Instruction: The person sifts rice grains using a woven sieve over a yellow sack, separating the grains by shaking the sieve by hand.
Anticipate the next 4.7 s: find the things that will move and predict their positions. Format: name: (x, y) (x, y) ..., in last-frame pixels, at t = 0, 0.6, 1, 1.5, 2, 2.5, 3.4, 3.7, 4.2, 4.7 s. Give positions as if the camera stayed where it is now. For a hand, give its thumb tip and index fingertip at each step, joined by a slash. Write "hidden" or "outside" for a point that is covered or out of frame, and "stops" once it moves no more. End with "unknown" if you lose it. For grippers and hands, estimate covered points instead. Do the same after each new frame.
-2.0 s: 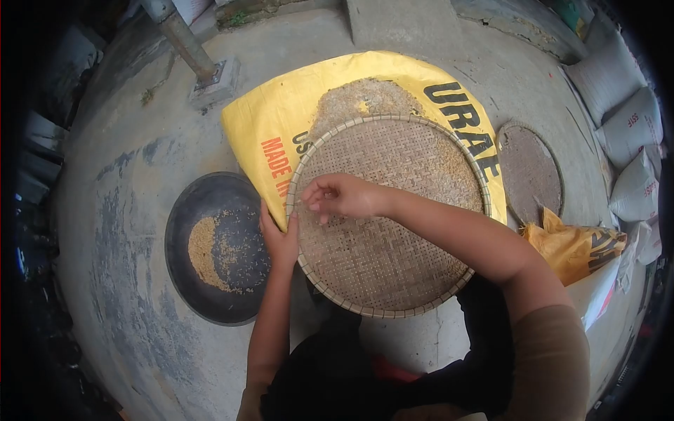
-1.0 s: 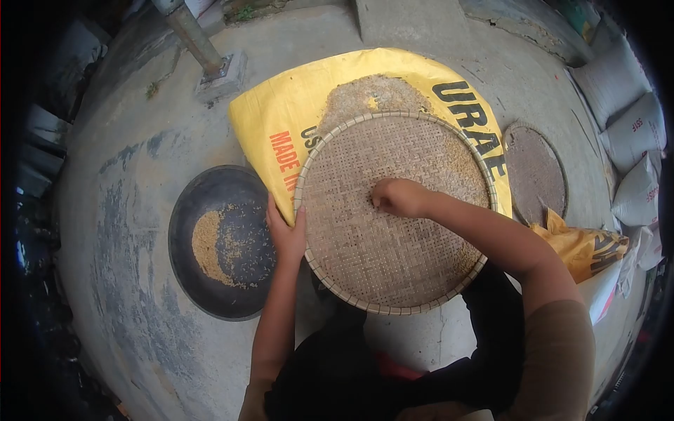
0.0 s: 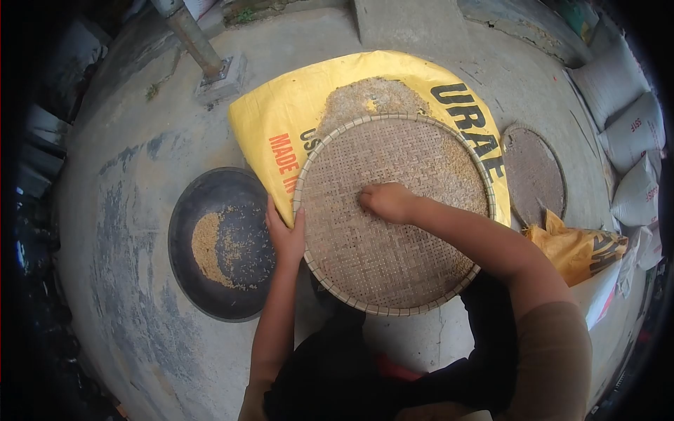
right hand: (372, 209)/(370, 207) (365, 207)/(364, 200) (369, 219)/(366, 216) (299, 205)/(288, 202) (369, 200)/(367, 195) (369, 199)/(366, 198) (381, 190)/(383, 184) (377, 193)/(383, 189) (325, 173)/(320, 170) (377, 188)/(384, 186)

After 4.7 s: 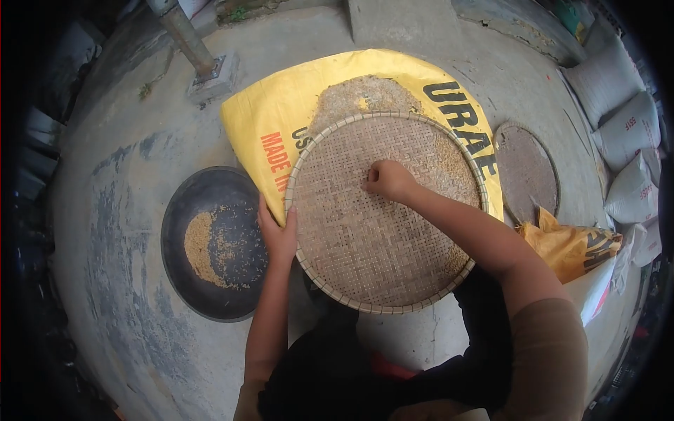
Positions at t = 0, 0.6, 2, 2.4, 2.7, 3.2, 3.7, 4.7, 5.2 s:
right hand: (368, 186)/(376, 184) (370, 187)/(374, 187) (305, 176)/(308, 181) (346, 181)/(353, 180) (349, 183)/(356, 179) (341, 175)/(349, 172) (337, 185)/(343, 183) (328, 177)/(329, 173) (358, 157)/(355, 151)

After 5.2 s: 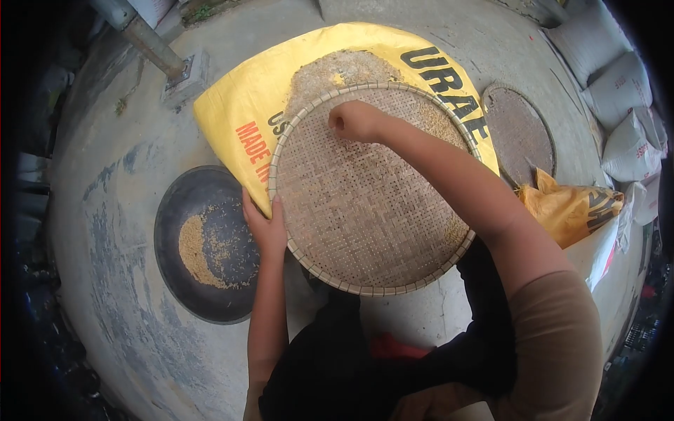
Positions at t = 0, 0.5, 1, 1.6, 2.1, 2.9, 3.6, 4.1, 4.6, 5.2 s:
right hand: (338, 134)/(334, 129) (350, 145)/(351, 143) (274, 154)/(271, 157) (339, 156)/(337, 148) (338, 150)/(339, 147) (306, 156)/(305, 157) (350, 149)/(353, 140) (349, 156)/(352, 151) (314, 163)/(316, 162) (341, 151)/(345, 144)

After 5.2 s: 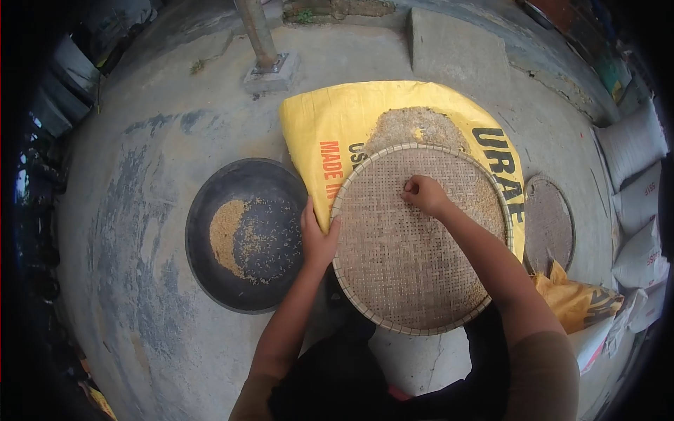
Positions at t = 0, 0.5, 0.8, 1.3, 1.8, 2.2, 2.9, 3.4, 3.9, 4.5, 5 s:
right hand: (405, 198)/(410, 192) (399, 196)/(403, 193) (378, 167)/(379, 166) (397, 186)/(397, 187) (373, 180)/(364, 171) (417, 195)/(425, 191) (422, 190)/(420, 187) (422, 194)/(420, 193) (414, 195)/(413, 194) (426, 204)/(430, 200) (425, 214)/(432, 209)

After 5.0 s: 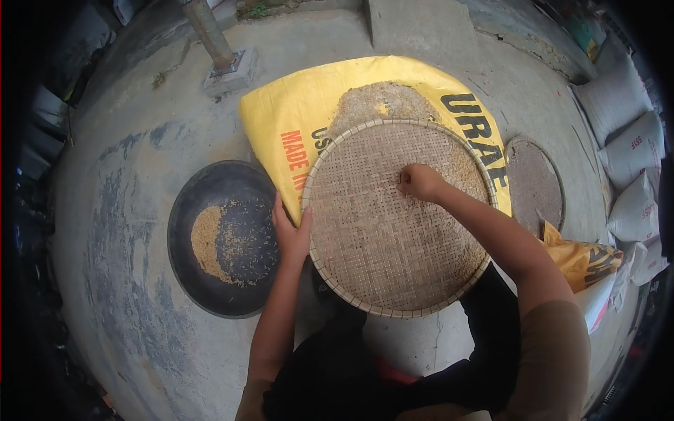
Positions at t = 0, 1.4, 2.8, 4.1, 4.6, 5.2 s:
left hand: (307, 210)/(279, 193) (307, 210)/(278, 193) (271, 219)/(263, 210) (271, 222)/(256, 212) (315, 214)/(295, 198) (313, 216)/(298, 200)
right hand: (400, 191)/(407, 185) (392, 177)/(394, 176) (385, 173)/(389, 172) (378, 160)/(379, 159) (334, 166)/(337, 174) (340, 195)/(343, 196)

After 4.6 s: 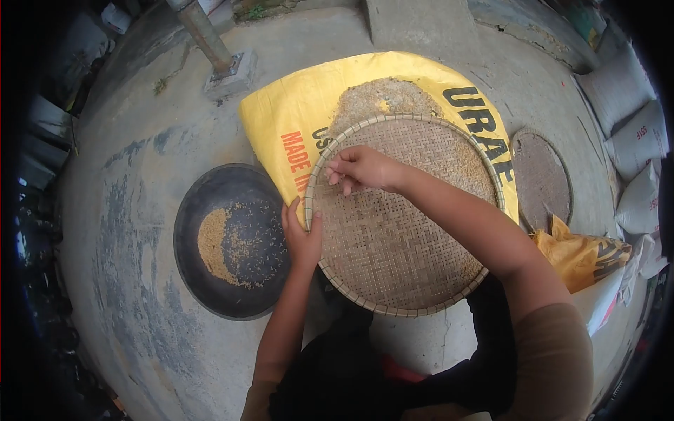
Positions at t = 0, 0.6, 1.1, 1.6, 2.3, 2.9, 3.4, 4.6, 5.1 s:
right hand: (334, 166)/(338, 174) (343, 194)/(346, 196) (347, 186)/(351, 185) (346, 198)/(350, 194) (328, 201)/(334, 195) (315, 193)/(319, 193) (298, 320)/(274, 311) (466, 195)/(464, 170) (416, 243)/(405, 222)

